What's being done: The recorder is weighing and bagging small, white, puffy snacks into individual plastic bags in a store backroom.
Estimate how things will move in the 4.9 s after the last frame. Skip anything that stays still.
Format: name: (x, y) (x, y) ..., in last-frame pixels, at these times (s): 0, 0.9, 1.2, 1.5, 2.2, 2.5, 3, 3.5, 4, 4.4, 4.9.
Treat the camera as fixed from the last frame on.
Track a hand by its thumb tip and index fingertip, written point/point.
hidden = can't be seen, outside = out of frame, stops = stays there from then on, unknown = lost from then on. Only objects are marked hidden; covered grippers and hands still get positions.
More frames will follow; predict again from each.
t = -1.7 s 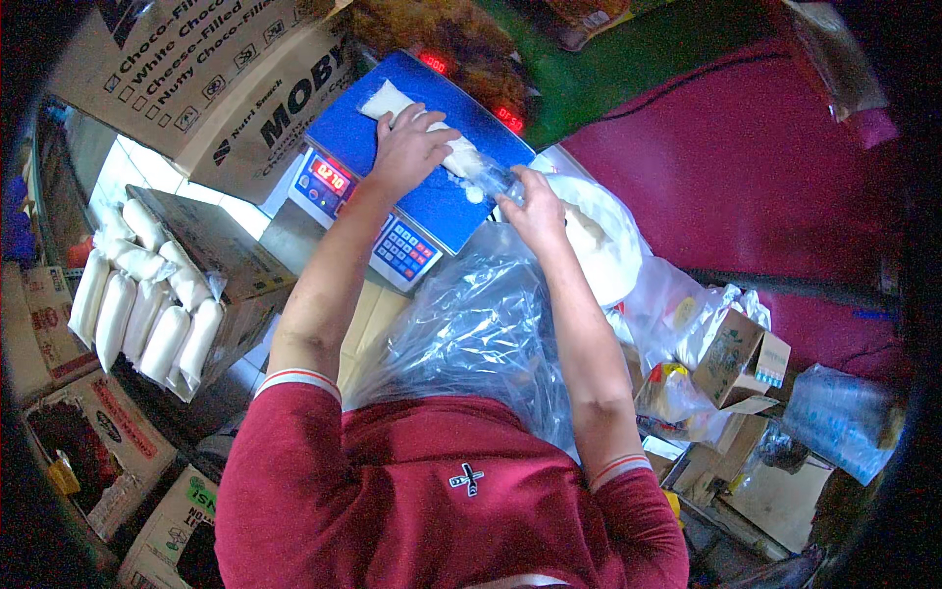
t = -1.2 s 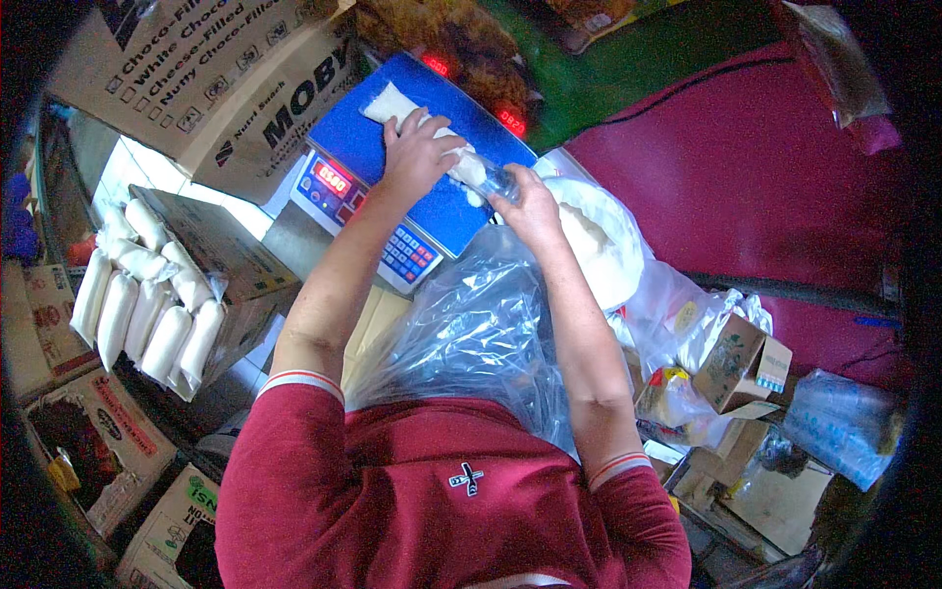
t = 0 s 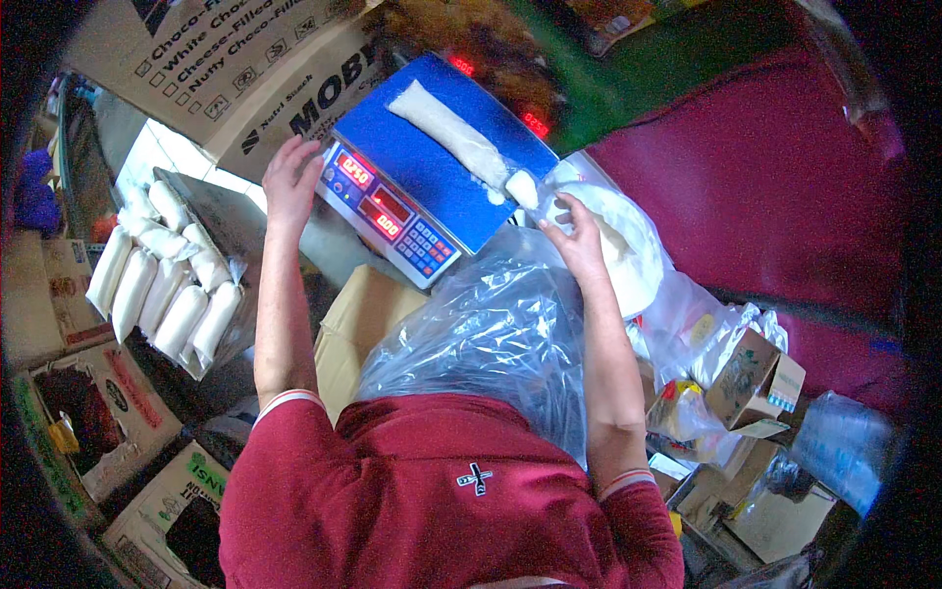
narrow clear plastic bag for white granules: (449, 133) (446, 129) (442, 115) (436, 86) (442, 137) (445, 140) (458, 149) stops
clear bottle scoop with black cap: (536, 197) (604, 271) stops
left hand: (316, 161)/(311, 145) (507, 172)/(499, 161) (476, 106)/(472, 102) (444, 24)/(439, 20) (497, 147)/(494, 145) (498, 157)/(495, 150) (534, 218)/(539, 188) (455, 169)/(475, 130) (388, 116)/(411, 82) (377, 133)/(403, 96) (521, 196)/(512, 170)
right hand: (542, 226)/(558, 195) (632, 289)/(661, 273) (652, 375)/(671, 368) (651, 408)/(667, 403) (629, 410)/(648, 405) (630, 411)/(646, 406) (633, 411)/(649, 407) (631, 417)/(647, 414) (643, 413)/(661, 409) (680, 368)/(696, 358) (653, 361)/(668, 349)

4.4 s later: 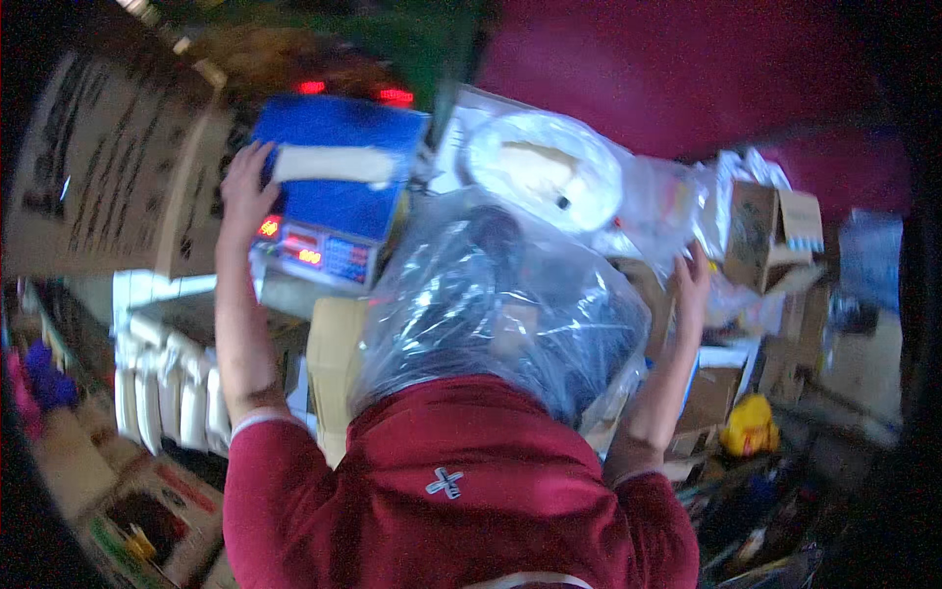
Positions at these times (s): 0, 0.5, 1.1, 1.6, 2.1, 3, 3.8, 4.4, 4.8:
narrow clear plastic bag for white granules: (336, 163) (333, 164) (495, 96) (676, 335) (592, 437) (535, 375) hidden hidden hidden
left hand: (268, 184)/(269, 143) (407, 168)/(386, 150) (489, 39)/(488, 34) (684, 340)/(689, 327) (559, 250)/(555, 236) (493, 266)/(483, 258) (558, 271)/(555, 263) (580, 266)/(577, 246) (566, 266)/(564, 256)
right hand: (677, 257)/(692, 239) (644, 262)/(658, 242) (650, 299)/(683, 267) (683, 351)/(682, 347) (602, 455)/(594, 457) (534, 367)/(530, 367) (586, 380)/(587, 377) (553, 315)/(557, 316) (563, 321)/(569, 324)

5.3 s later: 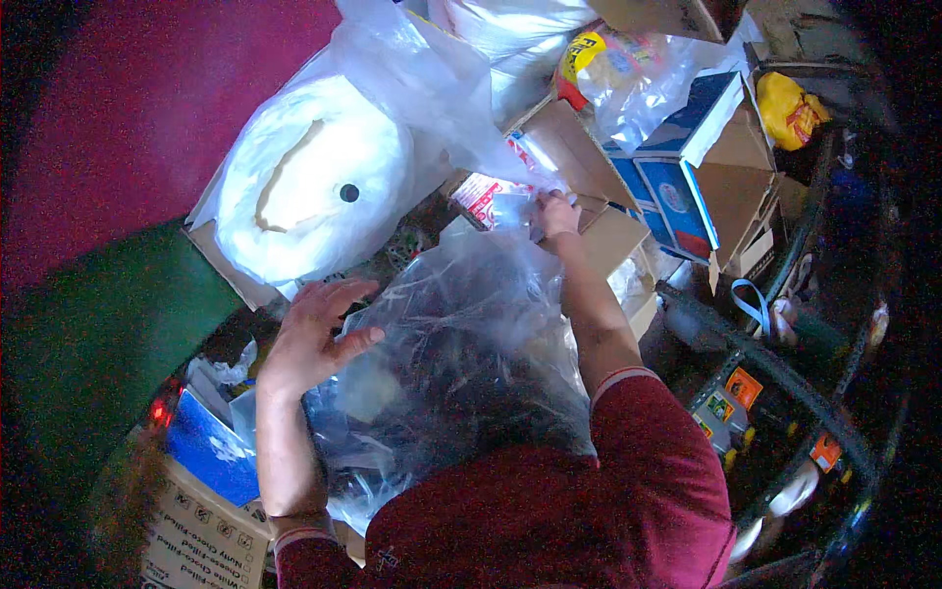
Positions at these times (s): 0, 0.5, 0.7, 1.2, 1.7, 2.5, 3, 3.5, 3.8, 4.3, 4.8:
clear bottle scoop with black cap: (337, 188) (337, 188) (337, 188) (337, 188) (337, 188) (337, 188) (337, 188) (337, 188) (337, 188) (337, 188) (360, 174)
narrow clear plastic bag for white granules: (520, 214) (540, 204) (550, 199) (388, 293) (344, 176) (325, 177) (255, 250) (259, 236) (256, 227) (239, 226) (169, 283)
left hand: (381, 338)/(369, 288) (376, 320)/(365, 276) (370, 303)/(363, 261) (388, 318)/(399, 257) (256, 241)/(266, 222) (233, 223)/(248, 227) (227, 230)/(231, 237) (220, 221)/(218, 229) (239, 228)/(234, 229) (227, 262)/(222, 246) (173, 317)/(162, 297)
right hand: (539, 206)/(538, 201) (559, 196)/(565, 196) (568, 187)/(569, 187) (389, 286)/(377, 268) (459, 79)/(474, 76) (443, 116)/(443, 107) (256, 256)/(256, 229) (283, 245)/(293, 236) (263, 232)/(274, 212) (257, 215)/(262, 193) (362, 191)/(367, 172)

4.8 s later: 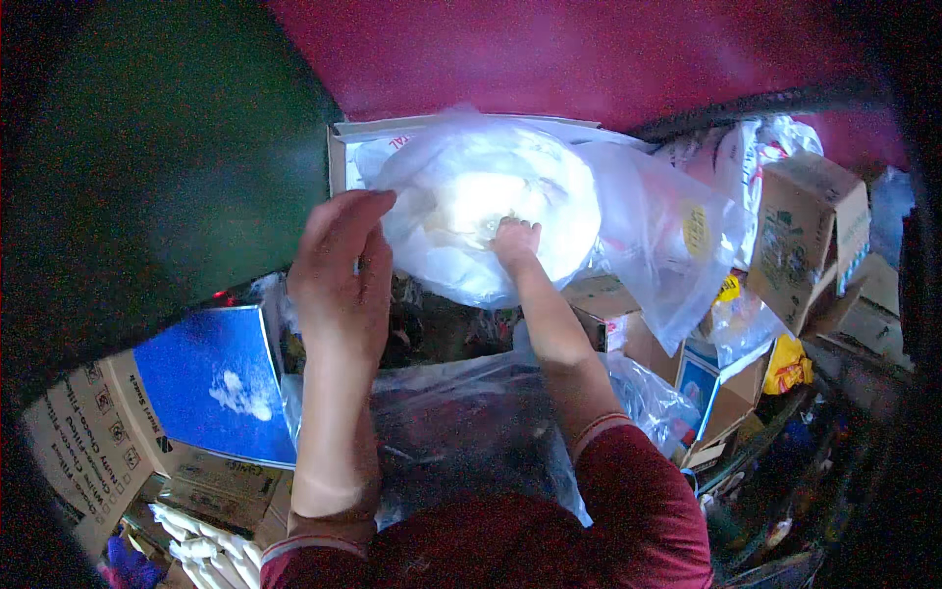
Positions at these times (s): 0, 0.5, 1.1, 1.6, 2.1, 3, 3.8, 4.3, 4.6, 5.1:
clear bottle scoop with black cap: (503, 227) (513, 214) (515, 202) (508, 203) (479, 201) (547, 207) (548, 212) (556, 202) (577, 202) (577, 191)
narrow clear plastic bag for white granules: (409, 199) (368, 203) (341, 187) (333, 185) (331, 188) (479, 220) (498, 218) (510, 208) (515, 202) (517, 195)
left hand: (369, 233)/(382, 201) (320, 245)/(325, 207) (310, 254)/(308, 207) (305, 251)/(302, 210) (299, 246)/(298, 210) (457, 214)/(464, 200) (496, 220)/(502, 177) (506, 210)/(511, 169) (513, 205)/(517, 163) (513, 203)/(522, 165)
right hand: (493, 241)/(505, 229) (503, 232)/(521, 221) (516, 174)/(523, 159) (502, 205)/(504, 187) (490, 211)/(482, 187) (555, 245)/(568, 189) (559, 240)/(568, 192) (564, 226)/(575, 180) (575, 217)/(582, 176) (580, 215)/(573, 165)

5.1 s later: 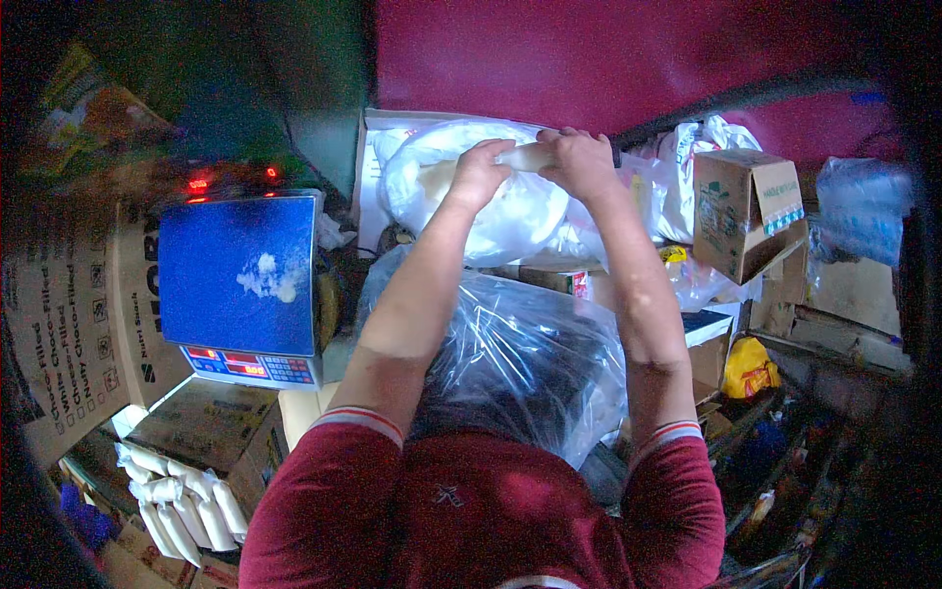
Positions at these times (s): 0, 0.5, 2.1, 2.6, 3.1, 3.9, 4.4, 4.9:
clear bottle scoop with black cap: (548, 153) (550, 139) (432, 209) (479, 186) (512, 163) (562, 140) (555, 178) (536, 179)
narrow clear plastic bag for white granules: (505, 165) (505, 166) (432, 150) (449, 159) (483, 167) (521, 156) (501, 159) (488, 176)
left hand: (502, 170)/(510, 144) (494, 168)/(500, 139) (413, 159)/(428, 141) (429, 160)/(444, 137) (476, 166)/(479, 140) (500, 148)/(507, 128) (477, 140)/(487, 121) (479, 132)/(476, 111)
right hand: (550, 174)/(545, 140) (536, 154)/(531, 138) (431, 201)/(443, 185) (498, 198)/(499, 169) (522, 177)/(526, 151) (558, 147)/(554, 131) (546, 180)/(545, 150) (499, 161)/(500, 159)

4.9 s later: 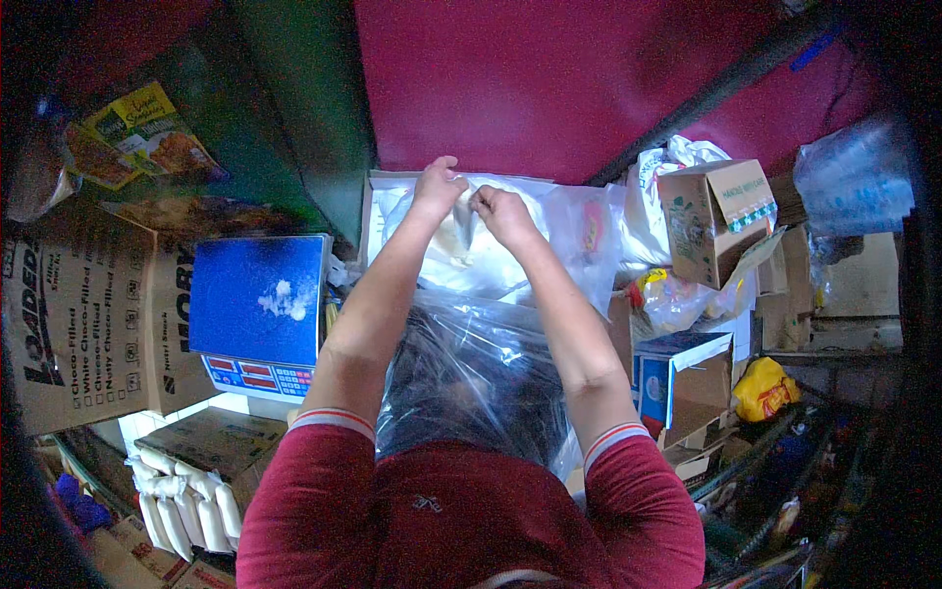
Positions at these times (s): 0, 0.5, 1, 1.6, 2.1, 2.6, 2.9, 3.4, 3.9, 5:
clear bottle scoop with black cap: (521, 223) (504, 225) (487, 228) (487, 228) (487, 228) (487, 228) (487, 228) (487, 228) (496, 234) hidden
narrow clear plastic bag for white granules: (464, 216) (486, 217) (500, 207) (279, 253) (206, 308) (238, 299) (248, 300) stops
left hand: (460, 182)/(458, 165) (482, 201)/(468, 196) (485, 179)/(472, 175) (264, 191)/(258, 184) (205, 277)/(203, 270) (289, 273)/(288, 263) (379, 249)/(370, 241) (509, 276)/(513, 263) (498, 314)/(487, 302) (463, 212)/(439, 165)
right hand: (476, 205)/(478, 204) (503, 221)/(508, 220) (526, 201)/(536, 197) (588, 268)/(596, 232) (602, 324)/(614, 293) (595, 317)/(606, 288) (587, 308)/(597, 281) (570, 295)/(573, 271) (495, 240)/(490, 234) (506, 242)/(516, 223)

